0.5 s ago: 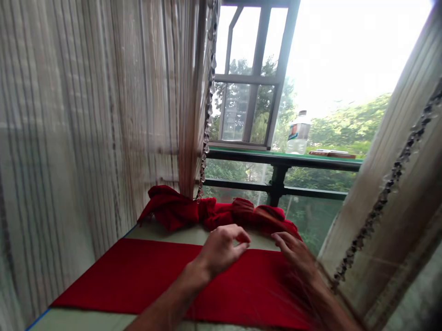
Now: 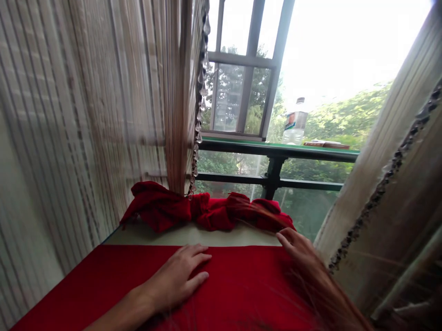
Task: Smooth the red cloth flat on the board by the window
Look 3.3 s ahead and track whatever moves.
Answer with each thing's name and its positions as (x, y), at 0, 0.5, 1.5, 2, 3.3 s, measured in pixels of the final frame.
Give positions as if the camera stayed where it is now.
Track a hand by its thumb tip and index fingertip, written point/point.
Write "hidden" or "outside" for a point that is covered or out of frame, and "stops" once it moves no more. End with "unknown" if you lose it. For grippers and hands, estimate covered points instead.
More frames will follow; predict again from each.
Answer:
left hand: (205, 278)/(212, 260) outside/(235, 287) outside (210, 318)/outside (200, 309)/(206, 326)
right hand: (275, 234)/(276, 239) (261, 243)/(264, 251) stops

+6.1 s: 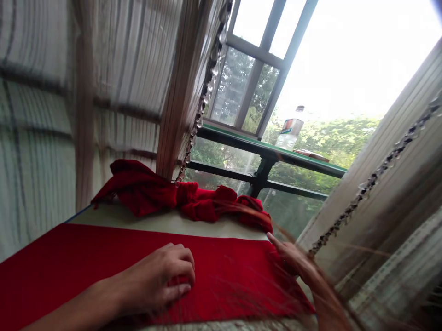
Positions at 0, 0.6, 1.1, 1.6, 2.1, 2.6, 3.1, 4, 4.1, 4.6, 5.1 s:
long red fringed scarf: hidden hidden (169, 276) (175, 275) (178, 276) (194, 263) (171, 280) (163, 279) (168, 279) (166, 279) (159, 284)
left hand: (185, 290)/(188, 291) (184, 292)/(188, 292) (185, 292)/(189, 293) (184, 292)/(188, 292) (186, 296)/(192, 292) (188, 285)/(193, 247) (158, 278)/(162, 247) (103, 267)/(118, 237) (126, 264)/(135, 236) (120, 274)/(130, 242) (72, 273)/(90, 240)

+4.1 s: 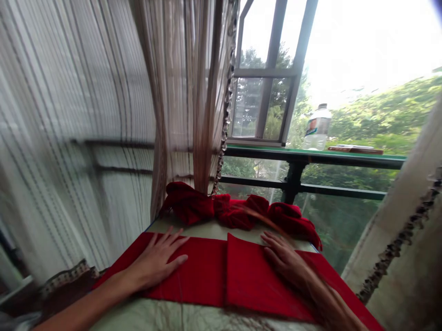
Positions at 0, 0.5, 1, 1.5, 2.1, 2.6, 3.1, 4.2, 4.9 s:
long red fringed scarf: (218, 272) (216, 272) (211, 275) (228, 269) stops
left hand: (187, 258)/(189, 239) (185, 265)/(187, 243) (157, 261)/(162, 241) (231, 266)/(229, 241) (235, 300)/(237, 248) (239, 312)/(253, 277) (241, 287)/(253, 288) (245, 297)/(242, 257) (217, 251)/(207, 233)
right hand: (265, 250)/(259, 237) (261, 260)/(255, 244) (261, 260)/(255, 245) (227, 267)/(225, 243) (238, 270)/(237, 243) (247, 255)/(243, 241) (248, 254)/(245, 241) (236, 268)/(232, 246) (238, 269)/(233, 245)

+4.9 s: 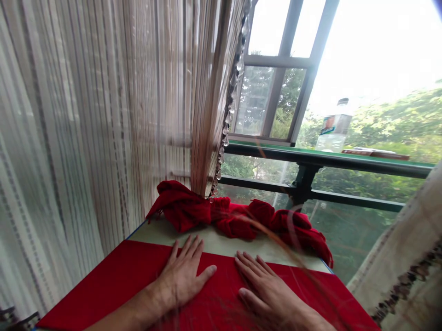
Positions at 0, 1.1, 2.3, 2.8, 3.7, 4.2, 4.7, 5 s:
long red fringed scarf: (218, 299) (218, 299) (218, 299) (218, 299) (218, 299) (218, 299) (225, 289) (230, 292)
left hand: (212, 267)/(202, 242) (240, 326)/(253, 323) (232, 310)/(228, 259) (228, 306)/(226, 257) (230, 291)/(235, 256) (289, 289)/(286, 264) (292, 296)/(292, 271) (295, 302)/(293, 274)
right hand: (237, 293)/(231, 259) (241, 282)/(233, 259) (230, 297)/(227, 261) (273, 252)/(262, 269) outside unknown

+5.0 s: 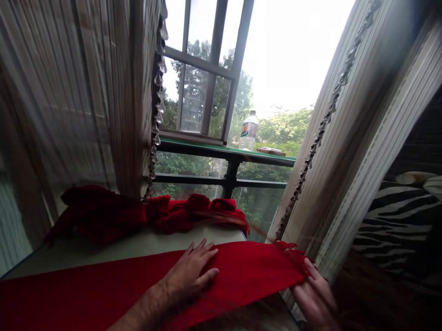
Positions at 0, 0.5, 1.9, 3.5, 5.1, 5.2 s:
long red fringed scarf: (145, 292) (142, 293) (110, 303) stops
left hand: (216, 273)/(218, 252) (217, 279)/(219, 254) (220, 315)/(214, 258) (179, 313)/(186, 264) (176, 315)/(184, 262) unknown
right hand: (302, 248)/(277, 242) (307, 259)/(288, 247) (236, 269)/(232, 251) (189, 265)/(191, 242) unknown

